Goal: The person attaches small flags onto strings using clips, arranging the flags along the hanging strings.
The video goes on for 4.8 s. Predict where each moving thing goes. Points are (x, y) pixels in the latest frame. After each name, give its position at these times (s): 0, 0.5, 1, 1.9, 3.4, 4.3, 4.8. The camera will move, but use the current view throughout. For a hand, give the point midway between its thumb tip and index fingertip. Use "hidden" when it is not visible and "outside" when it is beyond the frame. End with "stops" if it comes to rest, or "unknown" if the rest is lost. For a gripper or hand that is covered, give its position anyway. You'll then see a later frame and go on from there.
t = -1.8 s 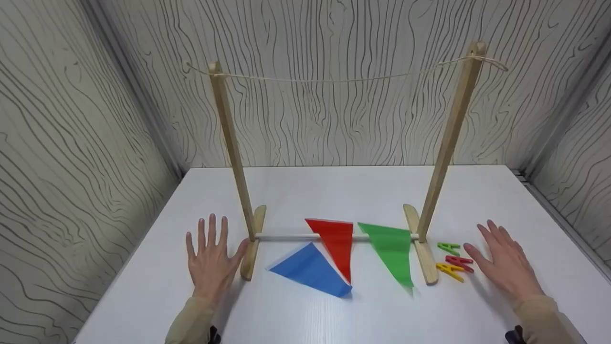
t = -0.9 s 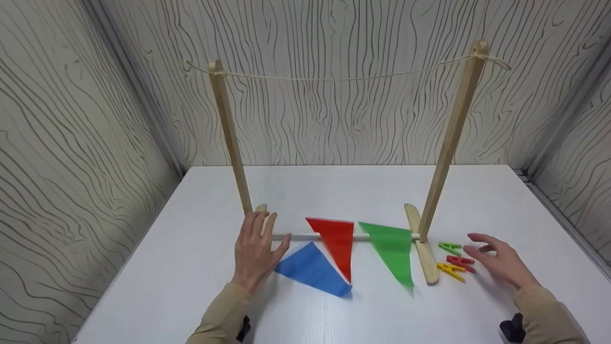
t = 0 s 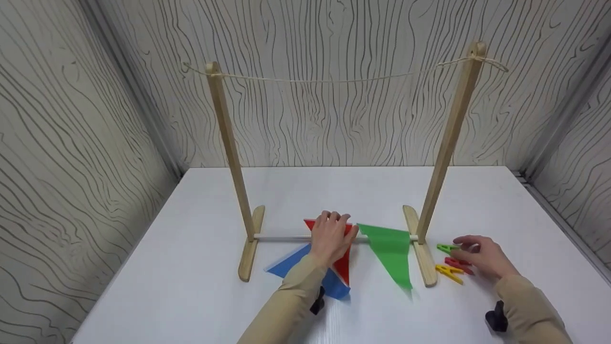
green triangular flag: (391, 248) (391, 248) (392, 249) (387, 250) (384, 223) (388, 199) (391, 177)
green clothespin: (448, 248) (448, 248) (448, 248) (448, 247) (442, 221) (450, 198) (461, 172)
left hand: (359, 230) (373, 233) (376, 235) (379, 225) (377, 211) (373, 189) (371, 172)
right hand: (458, 256) (458, 257) (459, 257) (460, 258) (454, 225) (466, 206) (477, 182)

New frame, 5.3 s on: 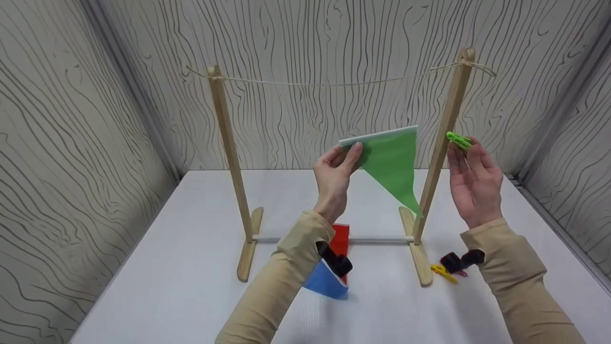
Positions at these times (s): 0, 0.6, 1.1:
green triangular flag: (391, 160) (397, 142) (403, 132)
green clothespin: (459, 141) (468, 108) (473, 89)
left hand: (368, 154) (371, 133) (377, 120)
right hand: (476, 152) (490, 116) (496, 93)

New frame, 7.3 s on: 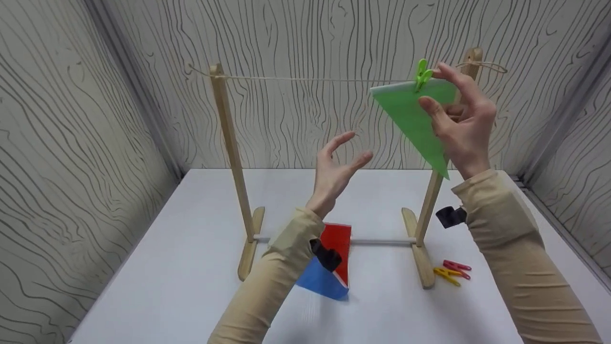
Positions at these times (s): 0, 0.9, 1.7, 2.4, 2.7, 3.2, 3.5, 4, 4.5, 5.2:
left hand: (369, 153) (335, 218) (329, 239) (332, 242) stops
right hand: (437, 92) (444, 178) (448, 229) (465, 252) (468, 260) (467, 267) (464, 271) (457, 276) stops

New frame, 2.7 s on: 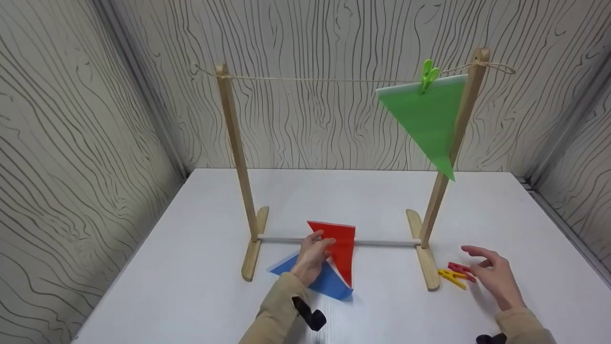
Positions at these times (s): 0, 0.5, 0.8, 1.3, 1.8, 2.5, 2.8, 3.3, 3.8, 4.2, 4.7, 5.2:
right hand: (473, 263) (472, 270) (469, 274) (462, 278) stops

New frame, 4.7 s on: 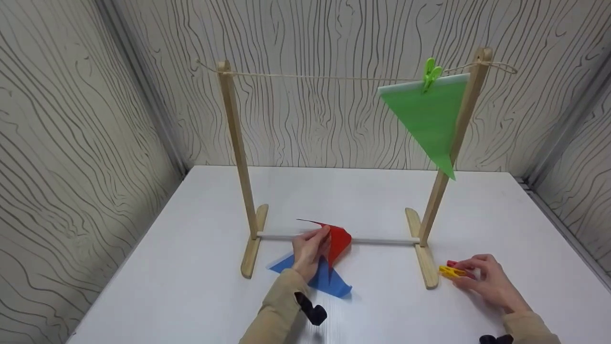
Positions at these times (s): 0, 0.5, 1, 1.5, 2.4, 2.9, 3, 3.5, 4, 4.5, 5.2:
red triangular flag: (336, 240) (335, 238) (329, 232) (326, 216) (324, 210) (322, 201) (320, 199) (313, 191) (318, 180) (324, 170) (330, 158)
yellow clothespin: (452, 272) (452, 268) (449, 264) (447, 256) (431, 237) (419, 225) (418, 222) (415, 212) (404, 196) (388, 167) (376, 114)
left hand: (335, 236) (334, 233) (331, 230) (330, 226) (327, 214) (322, 203) (321, 201) (315, 189) (318, 177) (321, 164) (324, 147)
right hand: (459, 279) (459, 279) (456, 273) (452, 265) (445, 246) (434, 232) (434, 228) (433, 215) (425, 198) (409, 165) (394, 112)

